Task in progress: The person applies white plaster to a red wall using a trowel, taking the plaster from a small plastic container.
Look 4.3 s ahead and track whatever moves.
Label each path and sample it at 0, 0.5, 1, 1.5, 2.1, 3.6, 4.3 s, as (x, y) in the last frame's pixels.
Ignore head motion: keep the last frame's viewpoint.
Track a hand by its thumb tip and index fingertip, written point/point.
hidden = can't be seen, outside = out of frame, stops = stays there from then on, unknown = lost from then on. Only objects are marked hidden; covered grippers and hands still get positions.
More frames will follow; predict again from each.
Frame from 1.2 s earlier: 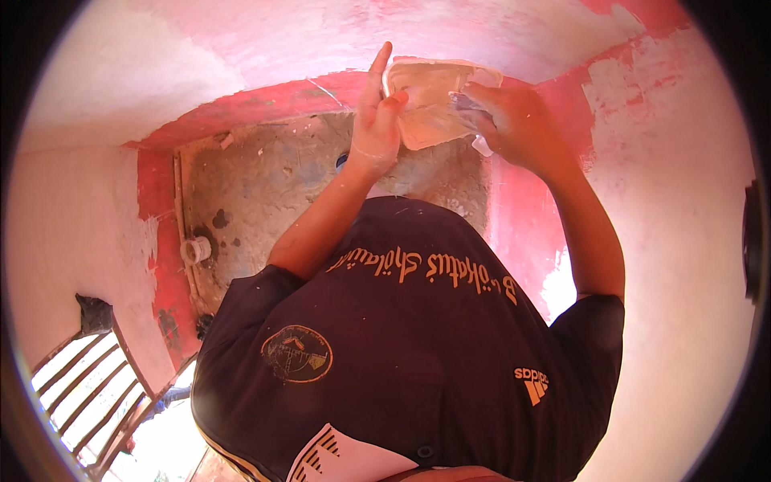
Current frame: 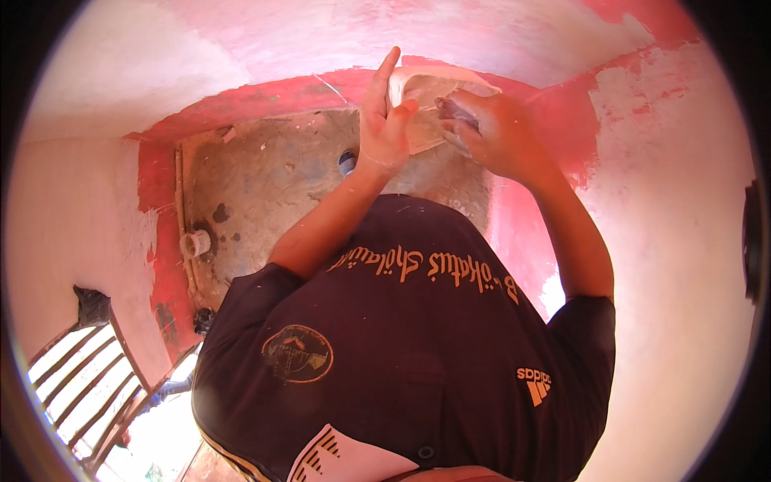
small plastic plaster container: (434, 101) (408, 76) (357, 26) (377, 17) (445, 30) (479, 41) (457, 39)
plastering trowel: (448, 123) (424, 107) (370, 61) (383, 60) (451, 78) (488, 99) (507, 84)
left hand: (409, 104)/(392, 50) (382, 82)/(368, 41) (326, 18)/(323, 5) (345, 23)/(343, 10) (417, 49)/(394, 27) (460, 73)/(427, 42) (443, 64)/(405, 42)
right hand: (459, 122)/(453, 107) (423, 99)/(422, 86) (370, 45)/(373, 41) (385, 43)/(386, 47) (452, 60)/(449, 62) (488, 76)/(483, 76) (509, 63)/(503, 65)

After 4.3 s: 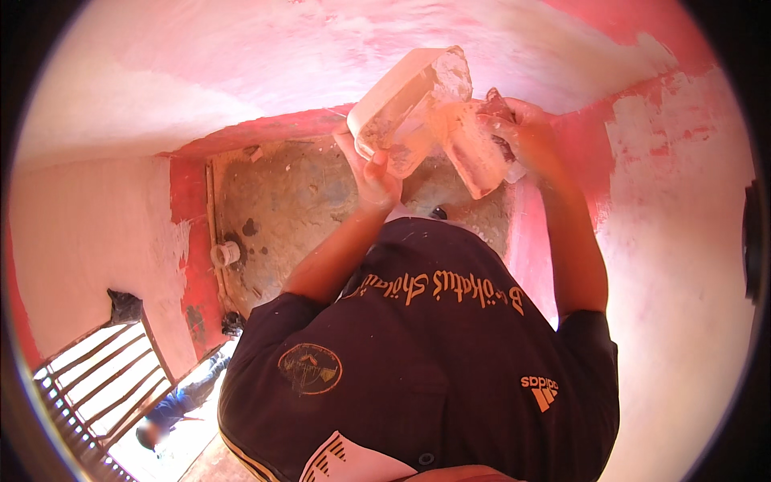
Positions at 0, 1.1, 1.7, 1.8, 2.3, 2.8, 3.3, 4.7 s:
small plastic plaster container: (407, 106) (418, 112) (415, 116) (417, 116) (420, 118) (378, 93) (360, 89) (346, 90)
plastering trowel: (475, 147) (433, 179) (428, 178) (428, 175) (429, 165) (420, 125) (535, 96) (635, 53)
left hand: (379, 151)/(358, 113) (390, 188)/(357, 112) (362, 179)/(395, 117) (365, 176)/(397, 118) (368, 167)/(397, 119) (332, 109)/(357, 92) (309, 82)/(338, 79) (288, 90)/(320, 81)
right hand: (476, 121)/(473, 122) (425, 143)/(429, 140) (427, 141)/(429, 141) (426, 141)/(428, 141) (435, 129)/(434, 130) (438, 108)/(439, 99) (550, 104)/(549, 99) (623, 57)/(615, 51)

